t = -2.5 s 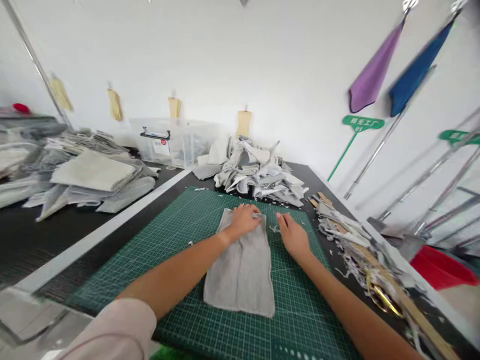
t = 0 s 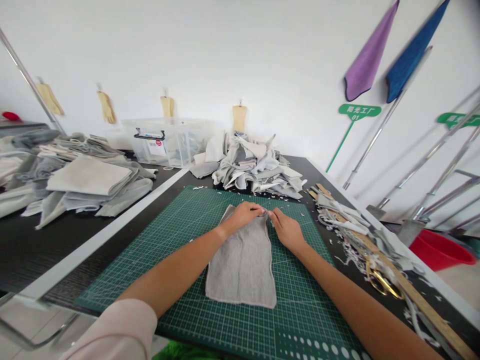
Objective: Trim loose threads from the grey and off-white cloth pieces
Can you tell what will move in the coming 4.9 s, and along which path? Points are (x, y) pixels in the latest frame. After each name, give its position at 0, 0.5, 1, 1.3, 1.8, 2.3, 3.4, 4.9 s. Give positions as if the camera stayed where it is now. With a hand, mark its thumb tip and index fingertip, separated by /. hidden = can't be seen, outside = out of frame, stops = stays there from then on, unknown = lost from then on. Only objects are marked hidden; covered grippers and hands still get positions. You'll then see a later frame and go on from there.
grey rectangular cloth piece: (241, 259) (241, 259) (241, 260) (241, 260) (241, 260) (251, 235) (232, 222) (242, 232)
small blue thread snips: (274, 215) (273, 216) (274, 215) (274, 214) (274, 219) (270, 221) (289, 206) (280, 216)
left hand: (264, 211)/(266, 212) (264, 211)/(266, 213) (264, 212)/(266, 215) (265, 211)/(267, 215) (264, 208)/(269, 210) (252, 175)/(258, 175) (196, 192)/(200, 191) (269, 210)/(270, 211)
right hand: (271, 213)/(274, 220) (272, 213)/(274, 222) (271, 213)/(274, 221) (272, 212)/(274, 221) (266, 218)/(268, 220) (263, 222)/(267, 231) (280, 211)/(293, 216) (275, 215)/(275, 221)

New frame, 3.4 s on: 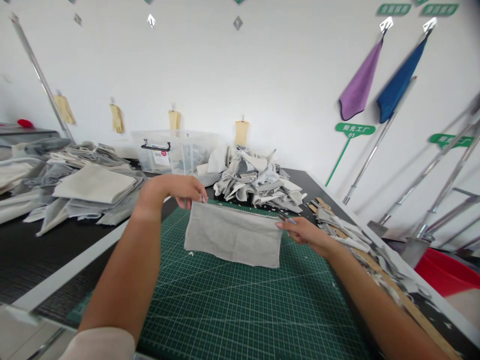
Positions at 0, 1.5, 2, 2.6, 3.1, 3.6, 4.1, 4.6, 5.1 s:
grey rectangular cloth piece: (233, 235) (242, 246) stops
small blue thread snips: (289, 220) (281, 229) (280, 227) (278, 226) stops
left hand: (199, 204)/(202, 202) (269, 223)/(271, 224) (269, 223)/(271, 225) (268, 222)/(270, 223) (268, 222)/(270, 224) stops
right hand: (280, 225)/(293, 230) (275, 228)/(275, 235) stops

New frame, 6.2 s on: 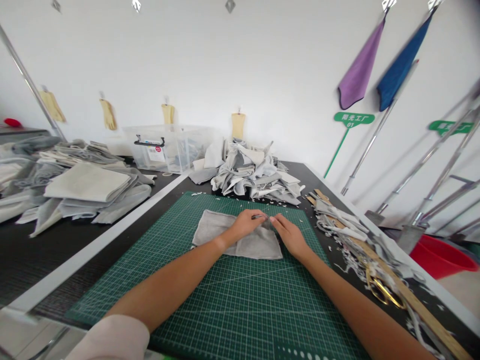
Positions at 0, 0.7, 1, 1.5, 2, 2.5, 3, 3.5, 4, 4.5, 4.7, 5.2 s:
grey rectangular cloth piece: (240, 241) (240, 220) (248, 195) (250, 250) (238, 273) stops
small blue thread snips: (277, 220) (272, 225) (296, 196) (316, 189) (270, 224) (276, 222) (274, 224) (275, 223) (274, 224) (274, 223) stops
left hand: (266, 218)/(268, 219) (256, 183)/(259, 185) (245, 156)/(247, 158) (225, 188)/(231, 184) (264, 209)/(267, 207) (264, 221)/(265, 221) (263, 218)/(265, 219) (264, 221)/(265, 223) (263, 221)/(265, 223) (262, 218)/(264, 219) stops
right hand: (273, 220)/(275, 228) (265, 227)/(271, 235) (285, 200)/(298, 210) (299, 192)/(317, 208) (264, 223)/(268, 233) (270, 220)/(270, 223) (270, 222)/(269, 224) (269, 220)/(268, 223) (269, 221)/(268, 224) (269, 220)/(272, 230) stops

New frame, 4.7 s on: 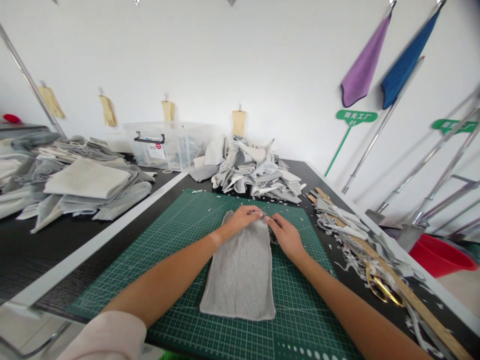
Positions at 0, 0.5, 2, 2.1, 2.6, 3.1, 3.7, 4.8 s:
grey rectangular cloth piece: (240, 269) (240, 269) (240, 269) (240, 269) (240, 269) (240, 270) (241, 268) (228, 181)
small blue thread snips: (273, 220) (272, 219) (271, 221) (271, 221) (273, 220) (277, 221) (274, 222) (309, 191)
left hand: (263, 214)/(264, 216) (262, 213)/(264, 215) (262, 217)/(264, 217) (263, 217)/(264, 218) (262, 216)/(265, 217) (264, 217)/(266, 219) (260, 209)/(262, 210) (194, 118)/(198, 123)
right hand: (269, 218)/(272, 228) (269, 219)/(272, 229) (268, 221)/(271, 229) (269, 220)/(271, 230) (268, 219)/(270, 224) (269, 218)/(271, 229) (267, 220)/(272, 229) (294, 192)/(297, 201)

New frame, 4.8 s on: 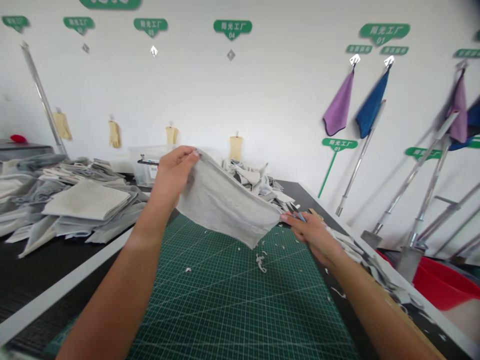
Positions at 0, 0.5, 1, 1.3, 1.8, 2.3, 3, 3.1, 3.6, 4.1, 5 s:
grey rectangular cloth piece: (225, 205) (233, 209) (230, 213) (230, 221) (255, 248) (269, 266) (264, 265) (257, 268) (261, 269) (272, 231) (283, 212)
small blue thread snips: (297, 214) (318, 199) (318, 201) (319, 202) (303, 211) (294, 219) (295, 216) (294, 219) (297, 219) (343, 197) (383, 187)
left hand: (199, 153)/(201, 156) (194, 158)/(194, 169) (207, 168)/(204, 177) (208, 170)/(203, 179) (225, 204)/(224, 208) (278, 228)/(275, 231) (273, 220)/(271, 227) (273, 220)/(272, 227) (273, 231)/(270, 234) (255, 220)/(244, 226) (232, 172)/(230, 192)
right hand: (284, 215)/(287, 223) (307, 201)/(324, 221) (306, 201)/(321, 219) (303, 202)/(314, 216) (289, 211)/(289, 220) (279, 219)/(278, 224) (281, 219)/(279, 222) (279, 220)/(277, 221) (281, 220)/(280, 224) (323, 195)/(323, 198) (359, 185)/(356, 191)

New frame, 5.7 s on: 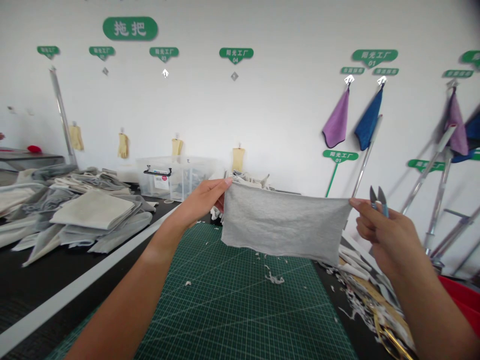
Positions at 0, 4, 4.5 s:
grey rectangular cloth piece: (283, 222) hidden (119, 220)
small blue thread snips: (379, 201) (280, 267) (278, 268)
right hand: (354, 200)/(356, 206) (264, 267)/(269, 278) (262, 266)/(267, 277)

